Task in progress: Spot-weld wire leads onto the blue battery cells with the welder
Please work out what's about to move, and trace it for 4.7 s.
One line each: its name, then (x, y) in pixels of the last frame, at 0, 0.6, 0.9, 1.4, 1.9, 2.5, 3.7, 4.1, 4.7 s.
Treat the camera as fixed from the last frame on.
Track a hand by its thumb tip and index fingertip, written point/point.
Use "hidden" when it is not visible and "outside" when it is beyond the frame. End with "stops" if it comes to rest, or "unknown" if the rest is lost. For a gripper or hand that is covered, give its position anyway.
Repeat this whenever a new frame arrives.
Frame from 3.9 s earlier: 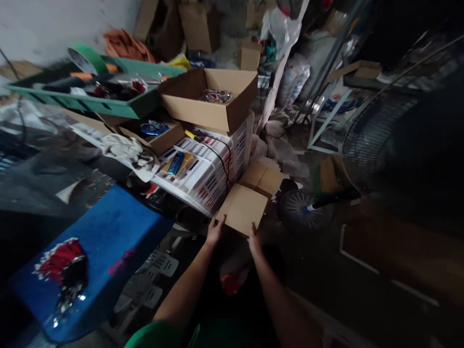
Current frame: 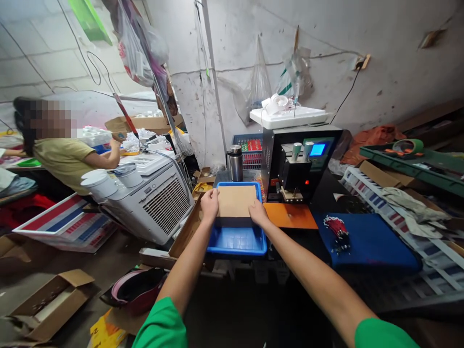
cardboard box of blue battery cells: (235, 205) (235, 208) (233, 211) (234, 211) (233, 218) (238, 201) stops
brown paper liner sheet: hidden hidden hidden hidden hidden (239, 203) hidden (204, 225) hidden
left hand: (216, 192)/(219, 194) (221, 221)/(218, 223) (218, 223)/(219, 223) (223, 222)/(224, 223) (225, 224)/(223, 223) (233, 177)/(228, 167) unknown
right hand: (250, 206)/(248, 201) (238, 225)/(241, 205) (237, 225)/(241, 209) (237, 224)/(242, 212) (238, 220)/(243, 211) (294, 277)/(286, 269) (276, 245)/(274, 242) (271, 250)/(273, 245) (271, 243)/(271, 241)

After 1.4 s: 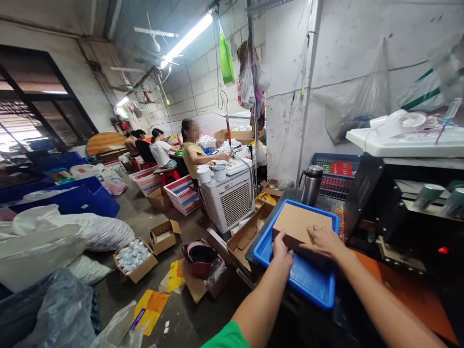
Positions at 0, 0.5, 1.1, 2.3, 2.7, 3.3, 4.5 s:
cardboard box of blue battery cells: (301, 227) (298, 233) (308, 218) stops
brown paper liner sheet: hidden hidden (308, 221) hidden (263, 225) hidden hidden
left hand: (285, 232)/(286, 233) (286, 235)/(284, 233) (309, 192)/(305, 179) unknown
right hand: (299, 241)/(308, 232) (302, 238)/(309, 231) outside/(357, 331) (348, 293)/(346, 289) (338, 294)/(342, 291) (340, 287)/(340, 284) (344, 284)/(340, 282)

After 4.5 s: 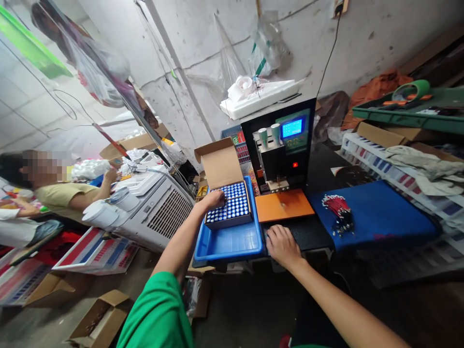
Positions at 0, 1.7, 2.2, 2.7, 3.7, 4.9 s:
left hand: (221, 202)/(223, 202) (192, 222)/(196, 218) unknown
right hand: (269, 236)/(268, 237) (270, 229)/(271, 227) (272, 229)/(273, 226) (275, 234)/(276, 231) (283, 243)/(281, 242) unknown

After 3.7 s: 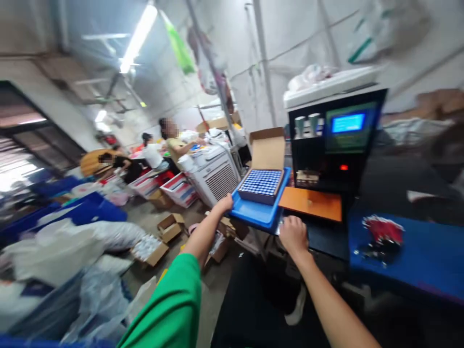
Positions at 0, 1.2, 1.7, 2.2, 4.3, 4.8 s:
left hand: (233, 202)/(231, 198) (238, 212)/(236, 203) (236, 214)/(232, 205) (238, 202)/(235, 198) (237, 207)/(234, 203) (238, 208)/(234, 204)

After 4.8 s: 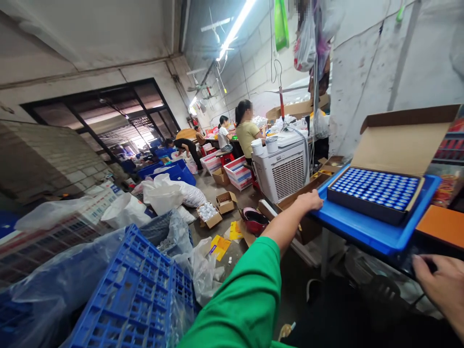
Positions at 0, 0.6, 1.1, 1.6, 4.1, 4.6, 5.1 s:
right hand: (414, 266)/(418, 266) (413, 262)/(418, 264) (417, 256)/(418, 262) (416, 258)/(418, 263) unknown

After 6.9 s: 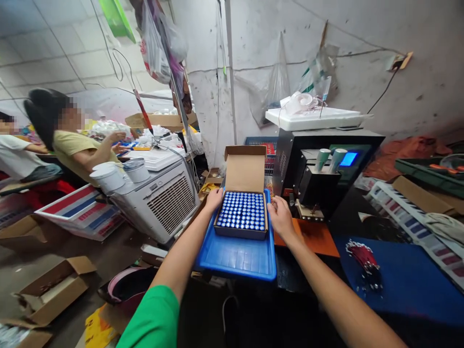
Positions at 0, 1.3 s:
right hand: (269, 203)/(269, 199) (267, 184)/(269, 193)

